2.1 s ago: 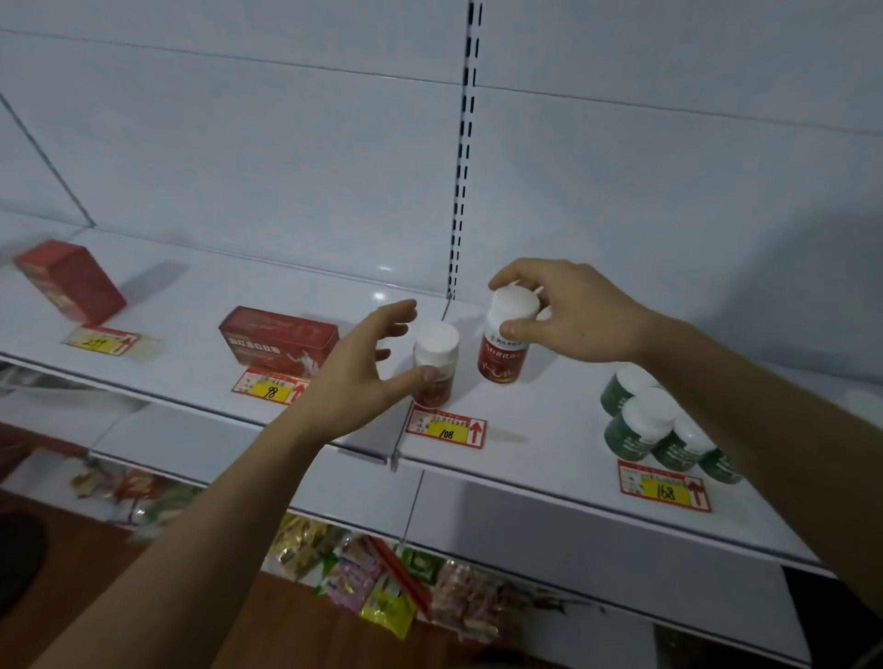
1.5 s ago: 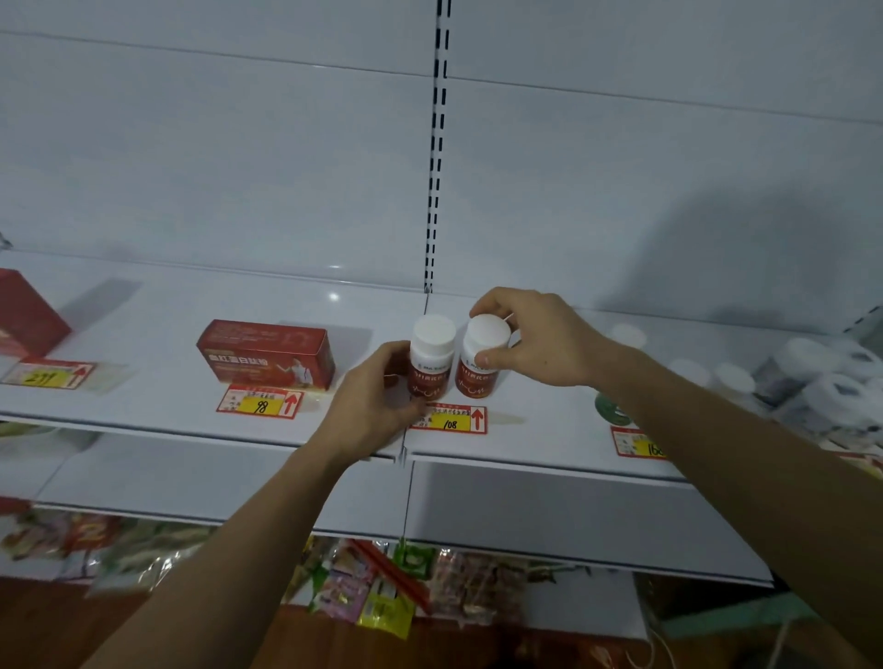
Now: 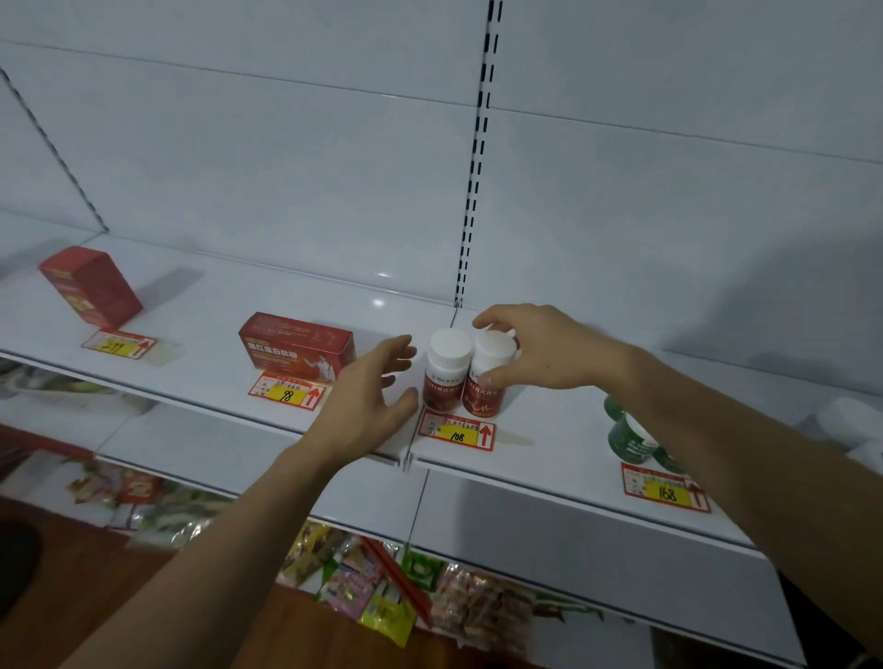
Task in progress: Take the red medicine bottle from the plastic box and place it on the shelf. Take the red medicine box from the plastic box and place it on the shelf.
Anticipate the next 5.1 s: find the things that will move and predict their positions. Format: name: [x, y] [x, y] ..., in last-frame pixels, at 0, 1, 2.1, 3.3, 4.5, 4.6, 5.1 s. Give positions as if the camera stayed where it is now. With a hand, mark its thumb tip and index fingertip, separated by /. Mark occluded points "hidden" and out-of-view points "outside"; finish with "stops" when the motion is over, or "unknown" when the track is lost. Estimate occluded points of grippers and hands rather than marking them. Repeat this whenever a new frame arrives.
red medicine bottle with white cap: [488, 374] [487, 377] [505, 382] stops
left hand: [416, 391]/[409, 336] [445, 411]/[429, 362] [204, 370]/[155, 319] outside outside outside outside
right hand: [479, 380]/[473, 324] [481, 384]/[472, 340] [327, 307]/[313, 238] outside outside outside outside

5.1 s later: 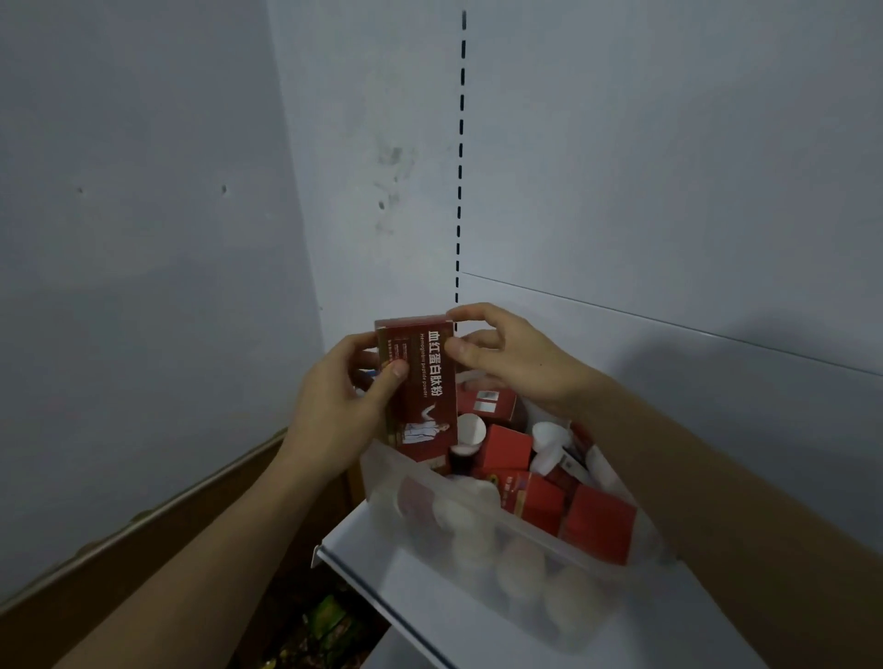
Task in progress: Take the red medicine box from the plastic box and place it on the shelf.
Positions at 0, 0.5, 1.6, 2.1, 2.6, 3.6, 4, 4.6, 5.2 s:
red hemoglobin peptide powder box: [419, 389] [394, 340] [588, 417] outside hidden hidden hidden hidden hidden
red hemoglobin peptide powder box: [488, 403] [476, 396] [851, 415] outside hidden hidden hidden hidden hidden
left hand: [402, 358]/[389, 334] [356, 323]/[354, 330] [495, 417]/[521, 409] [766, 591]/[801, 558] outside unknown
right hand: [446, 342]/[447, 319] [482, 413]/[477, 376] outside outside unknown

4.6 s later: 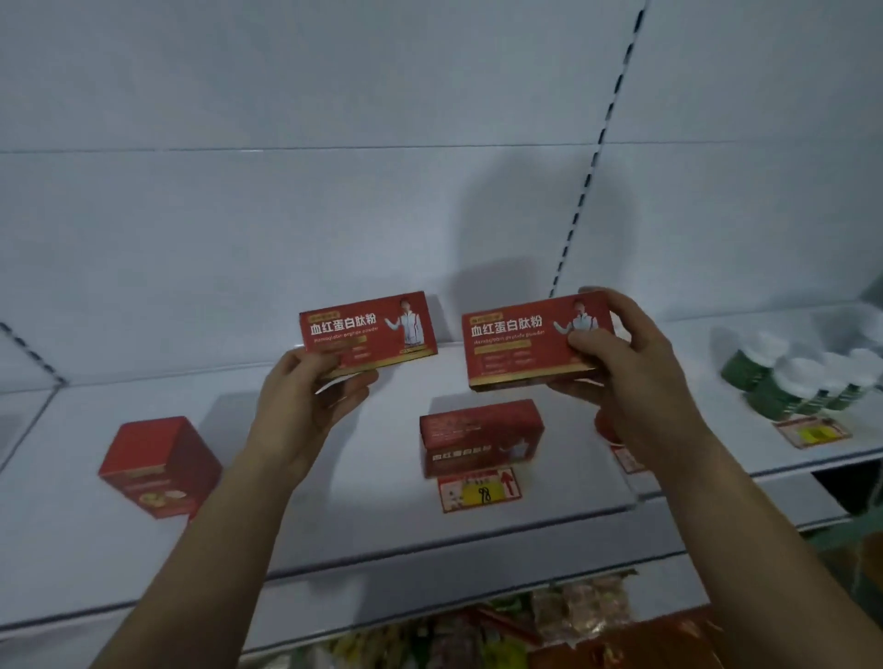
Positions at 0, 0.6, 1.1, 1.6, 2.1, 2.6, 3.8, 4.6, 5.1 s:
red hemoglobin peptide powder box: [368, 334] [348, 370] [353, 375] [369, 376] [384, 378] [384, 378] [384, 378] [459, 353] [463, 363]
red hemoglobin peptide powder box: [538, 339] [467, 333] [482, 349] [491, 361] [482, 370] [462, 385] [465, 393] stops
left hand: [335, 350]/[343, 346] [324, 400]/[305, 371] [358, 404]/[324, 369] [363, 400]/[327, 353] [430, 381]/[420, 356] [474, 448]/[420, 380] [467, 458]/[414, 388] [399, 373]/[409, 356] [409, 407]/[422, 376]
right hand: [569, 331]/[577, 297] [502, 316]/[504, 302] [512, 339]/[524, 318] [526, 364]/[510, 327] [517, 375]/[494, 340] [499, 377]/[479, 365] [457, 344]/[443, 328] [488, 346]/[470, 331] [488, 348]/[471, 347]

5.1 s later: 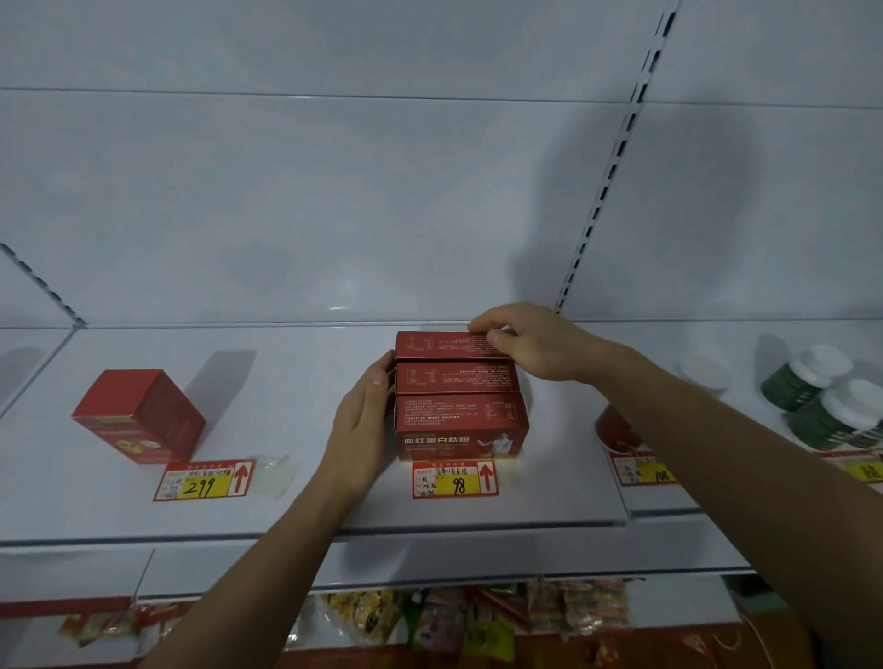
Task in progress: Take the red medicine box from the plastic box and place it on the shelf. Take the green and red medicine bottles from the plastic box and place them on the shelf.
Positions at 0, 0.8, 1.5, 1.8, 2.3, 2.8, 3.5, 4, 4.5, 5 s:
left hand: [392, 386]/[409, 354] [352, 343]/[354, 314] outside unknown
right hand: [487, 332]/[472, 329] [513, 305]/[493, 286] outside outside outside outside outside outside outside outside

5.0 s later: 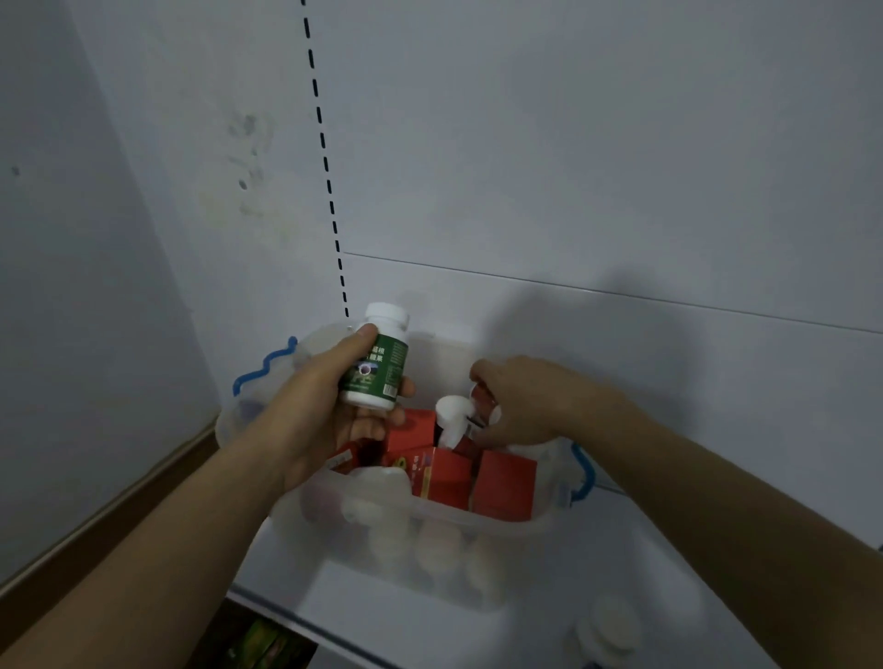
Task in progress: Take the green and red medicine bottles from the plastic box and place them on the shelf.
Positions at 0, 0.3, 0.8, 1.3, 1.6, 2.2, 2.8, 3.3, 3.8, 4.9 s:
green medicine bottle with white cap: [377, 357] [377, 359] [465, 379] [853, 545] outside hidden hidden hidden hidden hidden
red medicine bottle with white cap: [486, 403] [487, 374] [644, 404] outside hidden hidden hidden hidden hidden hidden
left hand: [377, 329]/[407, 353] [380, 328]/[408, 351] [448, 345]/[510, 360] [844, 506]/outside outside unknown
right hand: [473, 439]/[478, 379] [477, 372]/[499, 346] [666, 362]/[612, 353] outside unknown

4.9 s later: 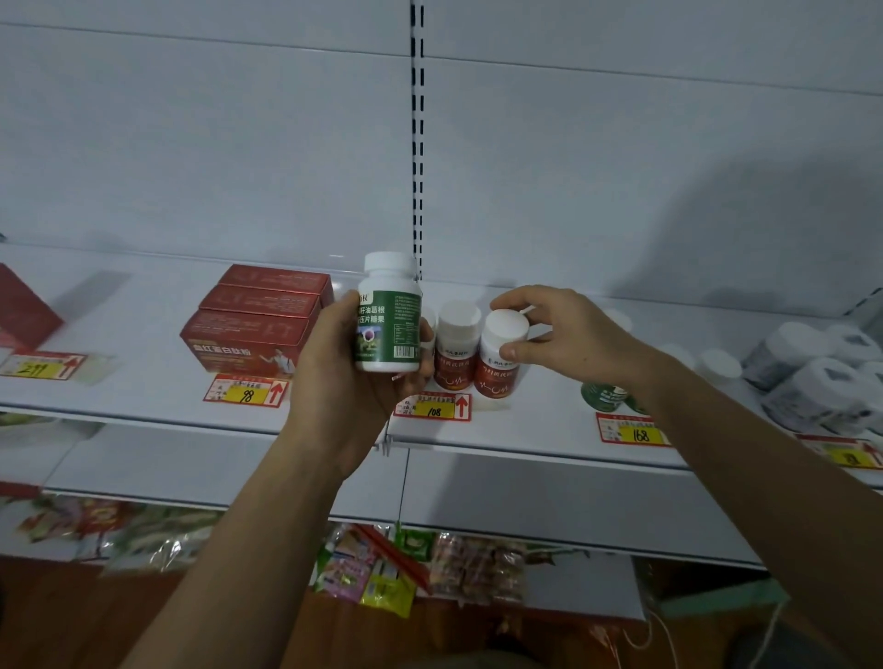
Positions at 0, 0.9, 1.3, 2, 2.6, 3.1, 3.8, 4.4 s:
green medicine bottle with white cap: [388, 312] [554, 302] [733, 287] [727, 302] [693, 326] [690, 329] [698, 335] hidden
left hand: [368, 293]/[421, 298] [522, 286]/[562, 309] [668, 279]/[686, 287] [609, 347]/[576, 323] [619, 352]/[593, 322] [612, 357]/[599, 324] [551, 281]/[520, 227] outside
right hand: [503, 351]/[494, 306] [564, 261]/[542, 253] [699, 256]/[678, 242] [684, 294]/[664, 281] [659, 333]/[634, 320] [655, 314]/[633, 319] [615, 245]/[585, 217] outside

